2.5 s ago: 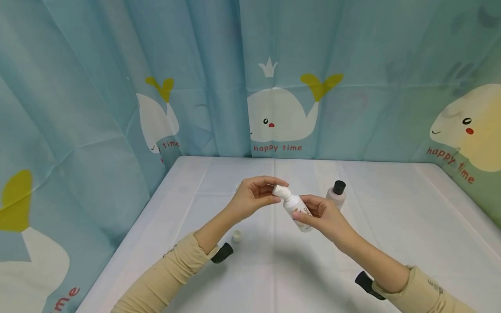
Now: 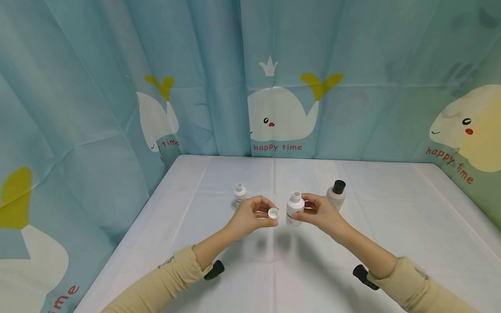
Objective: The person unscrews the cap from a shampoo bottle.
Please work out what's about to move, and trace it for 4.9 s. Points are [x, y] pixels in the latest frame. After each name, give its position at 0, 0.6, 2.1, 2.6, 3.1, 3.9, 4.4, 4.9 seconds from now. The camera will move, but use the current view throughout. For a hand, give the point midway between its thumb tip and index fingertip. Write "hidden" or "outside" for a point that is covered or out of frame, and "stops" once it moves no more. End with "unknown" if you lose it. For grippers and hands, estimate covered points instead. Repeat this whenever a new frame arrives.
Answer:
small white bottle: [295, 210] [293, 207] [286, 198] [285, 198] stops
white bottle cap: [273, 213] [279, 224] [287, 236] stops
left hand: [277, 217] [281, 228] [289, 239] [287, 242] [286, 242] [285, 240] [286, 241] [289, 240]
right hand: [292, 208] [290, 206] [285, 197] [283, 196] [281, 197] [282, 196] [281, 196] [287, 199]

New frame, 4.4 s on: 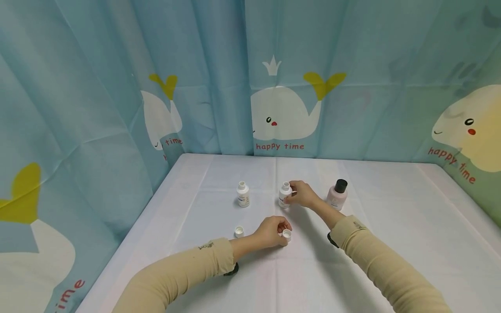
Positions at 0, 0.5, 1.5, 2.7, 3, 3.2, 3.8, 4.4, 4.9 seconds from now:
left hand: [288, 239] [291, 238] [291, 217] [304, 198] [315, 191] [322, 187] [333, 178] [341, 176] [346, 178]
right hand: [283, 195] [289, 198] [301, 203] [336, 221] [342, 217] [345, 214] [346, 205] [343, 194] [338, 193]

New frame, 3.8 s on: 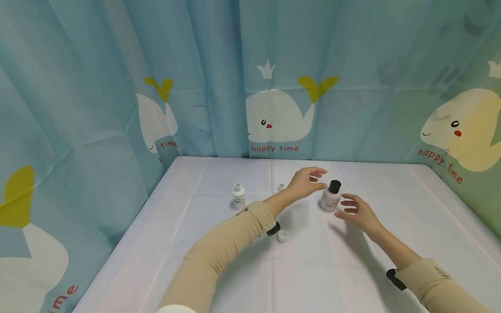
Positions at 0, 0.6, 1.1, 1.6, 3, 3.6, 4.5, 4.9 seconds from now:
pink bottle with black cap: [331, 197] [331, 197] [331, 197] [331, 196] [330, 198] [333, 192] [321, 187] [313, 195]
left hand: [327, 179] [335, 177] [339, 179] [341, 186] [339, 184] [340, 177] [326, 167] [313, 173]
right hand: [340, 205] [337, 195] [332, 193] [331, 196] [330, 199] [333, 194] [323, 190] [313, 198]

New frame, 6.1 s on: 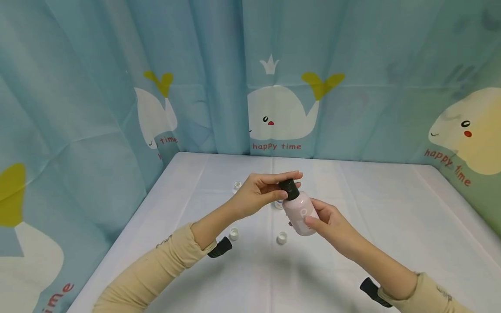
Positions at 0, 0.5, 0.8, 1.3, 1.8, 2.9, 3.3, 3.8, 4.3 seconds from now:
left hand: [293, 185] [292, 181] [291, 181] [293, 184] [296, 192] [292, 190] [292, 192] [288, 200] [297, 199]

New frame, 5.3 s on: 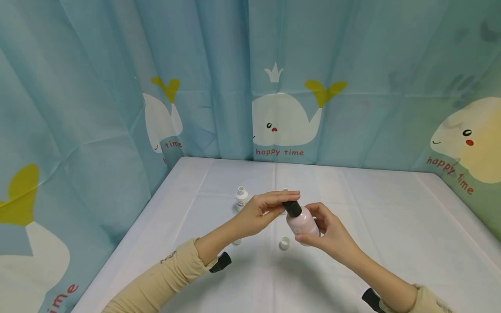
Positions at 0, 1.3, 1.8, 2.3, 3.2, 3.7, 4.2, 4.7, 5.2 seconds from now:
left hand: [292, 205] [297, 198] [290, 193] [294, 200] stops

